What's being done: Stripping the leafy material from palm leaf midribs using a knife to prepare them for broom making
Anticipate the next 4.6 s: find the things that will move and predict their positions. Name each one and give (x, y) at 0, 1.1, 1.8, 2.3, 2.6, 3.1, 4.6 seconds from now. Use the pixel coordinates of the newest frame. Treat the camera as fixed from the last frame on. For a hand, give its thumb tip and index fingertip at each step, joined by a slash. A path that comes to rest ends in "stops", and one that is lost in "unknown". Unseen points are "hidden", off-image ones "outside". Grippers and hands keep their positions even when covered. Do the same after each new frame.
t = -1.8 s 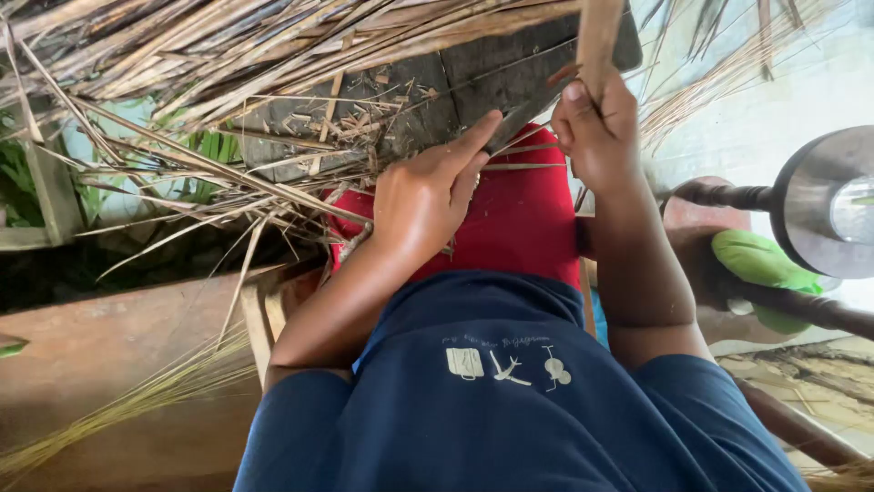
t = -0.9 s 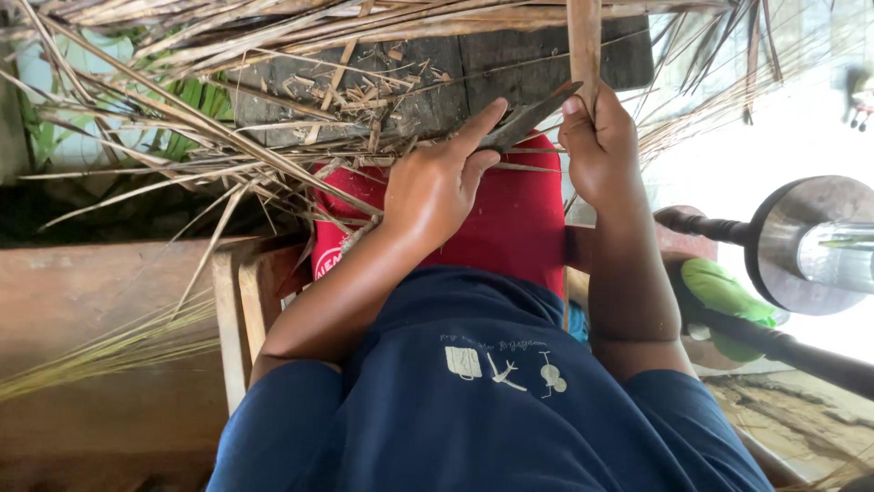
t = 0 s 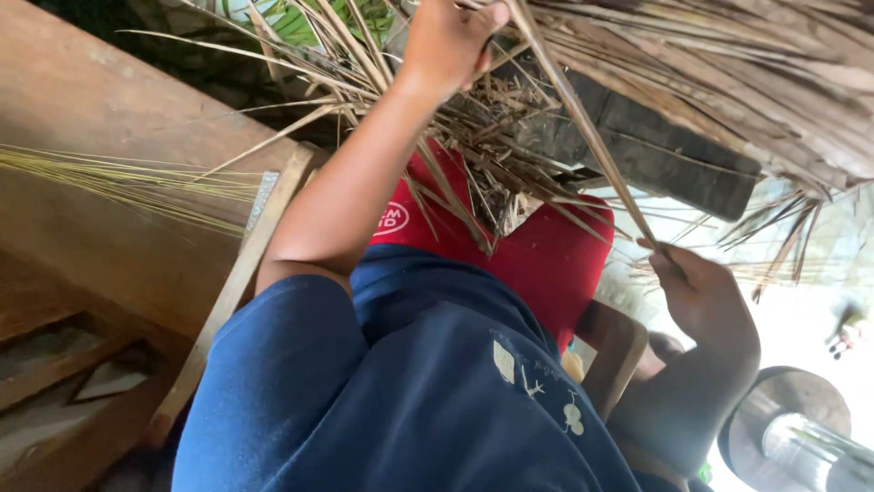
knife: hidden outside (210, 1) (560, 236) (568, 241) (536, 284) (639, 242)
dried palm leaflet with midrib: (580, 123) (501, 178) (803, 229) (435, 34) (535, 65) (769, 183) (680, 163)
bunch of dried palm leaf strips: hidden hidden (545, 217) (432, 141) (435, 139) (429, 150) (401, 83)
left hand: (500, 6)/outside outside outside (543, 237)/(562, 203) (565, 248)/(558, 232) (539, 295)/(526, 281) (628, 245)/(657, 217)
right hand: (658, 259)/(641, 244) (828, 415)/(825, 383) (772, 346)/(749, 348) (557, 230)/(558, 226) (570, 231)/(569, 235) (671, 235)/(662, 231) (624, 231)/(623, 230)

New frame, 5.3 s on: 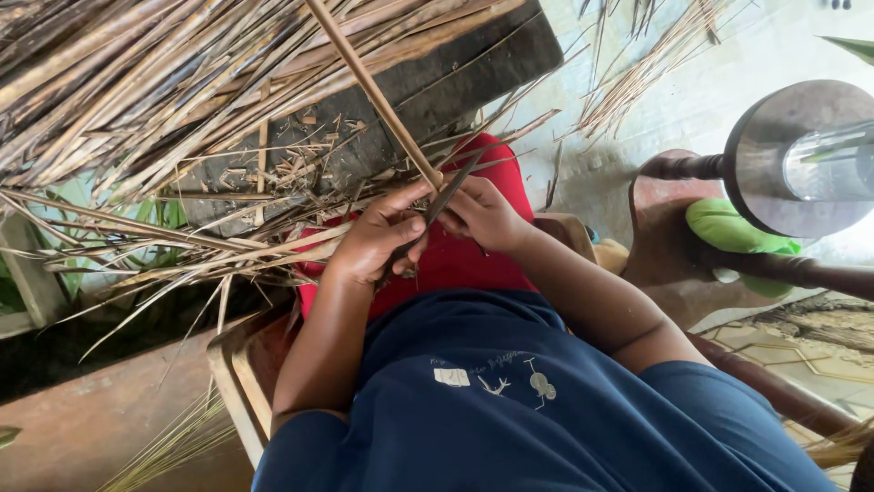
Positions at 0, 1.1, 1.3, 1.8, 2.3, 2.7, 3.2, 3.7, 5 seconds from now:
knife: (432, 213) (436, 176) (418, 160) (382, 127) (329, 108) (265, 162) (287, 159) (251, 182) (368, 163)
dried palm leaflet with midrib: (371, 89) (379, 109) (379, 109) (374, 116) (375, 120) (419, 92) (382, 114) (292, 148) (341, 122)
left hand: (423, 223)/(435, 180) (431, 198)/(427, 162) (409, 183)/(403, 151) (380, 159)/(369, 122) (327, 117)/(316, 80) (234, 112)/(254, 114) (274, 116)/(274, 72) (240, 128)/(245, 138) (364, 175)/(359, 139)
right hand: (438, 186)/(435, 209) (446, 189)/(440, 209) (458, 210)/(453, 231) (532, 276)/(534, 298) (602, 316)/(631, 346) (688, 313)/(711, 343) (677, 322)/(707, 351) (679, 313)/(686, 324) (426, 173)/(421, 186)

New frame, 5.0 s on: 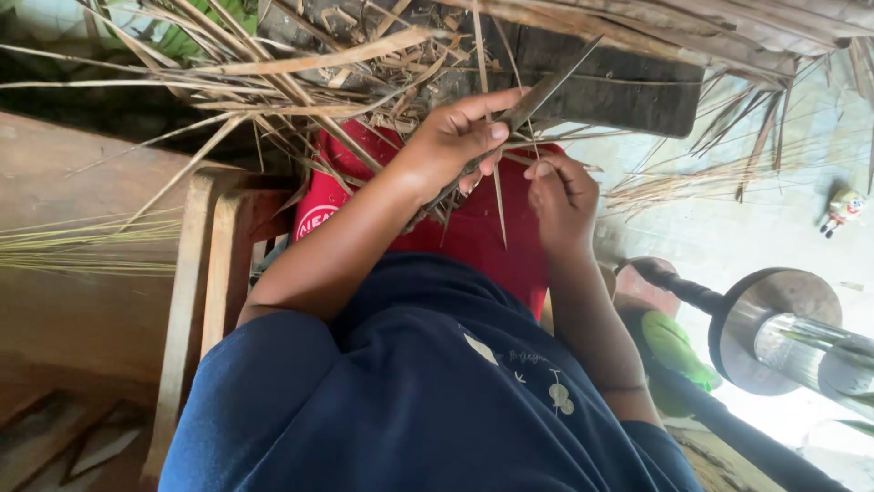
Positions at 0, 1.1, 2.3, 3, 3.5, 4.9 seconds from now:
knife: (511, 122) (520, 143) (362, 83) (528, 164) (543, 171) (384, 83)
dried palm leaflet with midrib: (512, 66) (529, 68) (498, 90) (578, 79) (545, 86) (498, 115)
left hand: (501, 130)/(519, 93) (519, 150)/(548, 111) (395, 9)/(405, 18) (517, 172)/(549, 128) (533, 179)/(568, 147) (405, 9)/(421, 40)
right hand: (544, 166)/(528, 174) (554, 170)/(538, 183) (552, 166)/(535, 177) (566, 170)/(563, 170) (573, 180)/(574, 207) (530, 186)/(541, 206)

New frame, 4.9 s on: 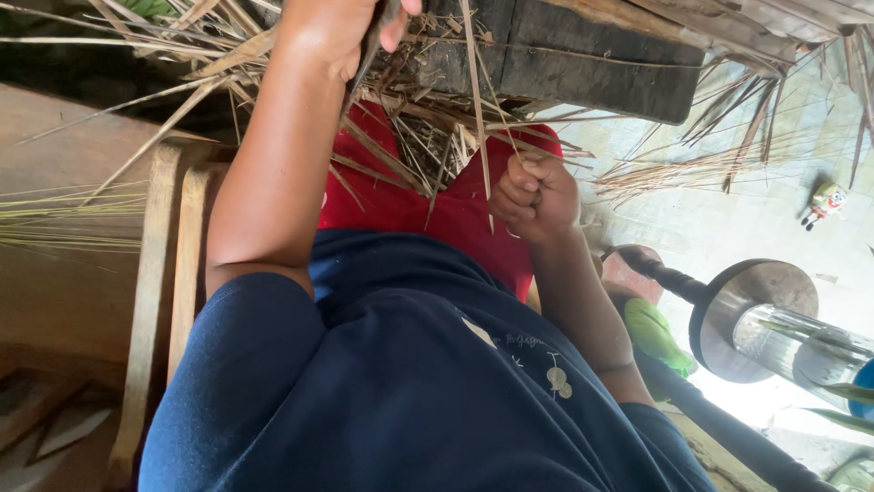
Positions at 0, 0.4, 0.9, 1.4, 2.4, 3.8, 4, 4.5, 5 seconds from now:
knife: (369, 48) (448, 93) (520, 137) (507, 113) (522, 152) (524, 147) (519, 138) (524, 154) (508, 109)
dried palm leaflet with midrib: (492, 89) (543, 76) (513, 70) (521, 66) (516, 63) (508, 70) (503, 71) (511, 72) (508, 55)
left hand: outside/(410, 0) (469, 78)/(490, 48) (513, 145)/(539, 115) (499, 123)/(517, 80) (514, 160)/(541, 126) (519, 152)/(540, 121) (512, 144)/(533, 113) (521, 155)/(540, 119) (501, 114)/(519, 72)
right hand: (523, 167)/(534, 189) (536, 142)/(516, 149) (540, 139)/(526, 126) (541, 147)/(532, 134) (533, 146)/(522, 162) (538, 133)/(524, 143) (535, 136)/(522, 132) (545, 142)/(537, 139) (542, 138)/(527, 141)

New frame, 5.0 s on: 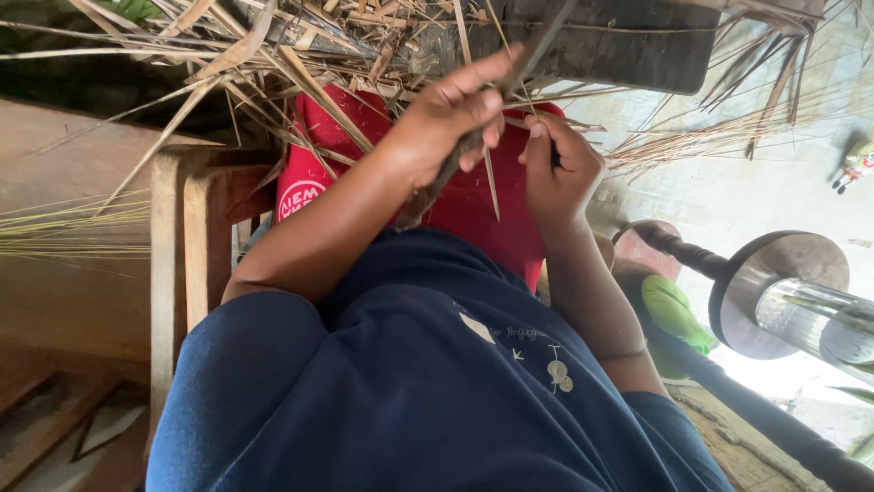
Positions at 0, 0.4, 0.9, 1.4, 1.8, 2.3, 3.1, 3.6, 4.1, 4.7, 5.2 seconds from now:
knife: (503, 93) (509, 114) (524, 144) (505, 101) (522, 141) (503, 118) (416, 54) (506, 140) (403, 47) (509, 114) (520, 145)
dried palm leaflet with midrib: (500, 34) (500, 44) (498, 50) (503, 40) (495, 53) (502, 42) (490, 65) (503, 49) (483, 68) (512, 44) (526, 58)
left hand: (495, 99)/(513, 52) (503, 123)/(526, 82) (518, 149)/(539, 106) (500, 110)/(519, 66) (518, 146)/(540, 105) (496, 129)/(520, 88) (423, 53)/(432, 7) (500, 147)/(529, 106) (410, 34)/outside (506, 121)/(526, 81) (518, 153)/(548, 114)
right hand: (541, 121)/(525, 126) (538, 126)/(522, 123) (536, 134)/(533, 122) (534, 130)/(525, 120) (536, 134)/(525, 153) (538, 127)/(526, 118) (533, 130)/(517, 128) (528, 131)/(516, 148) (525, 132)/(509, 132) (545, 121)/(536, 111) (544, 127)/(532, 140)

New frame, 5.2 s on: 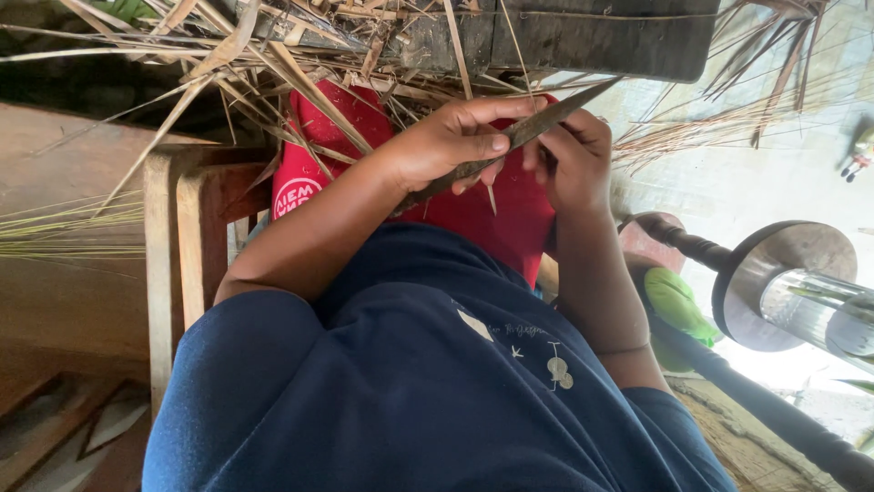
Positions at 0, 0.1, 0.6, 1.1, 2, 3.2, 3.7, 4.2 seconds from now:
knife: (512, 137) (507, 140) (496, 132) (495, 130) (505, 138) (491, 118) (364, 52) (466, 111)
dried palm leaflet with midrib: (516, 46) (509, 51) (491, 44) (485, 44) (483, 49) (480, 42) (461, 61) (490, 29)
left hand: (509, 145)/(540, 104) (502, 145)/(536, 109) (491, 142)/(526, 102) (491, 140)/(523, 100) (502, 146)/(529, 103) (486, 126)/(512, 84) (378, 20)/(375, 43) (464, 113)/(480, 60)
right hand: (536, 118)/(524, 132) (540, 122)/(528, 125) (525, 130)/(516, 134) (520, 127)/(510, 134) (523, 123)/(513, 129) (520, 124)/(511, 124) (521, 124)/(512, 125) (530, 113)/(529, 112)

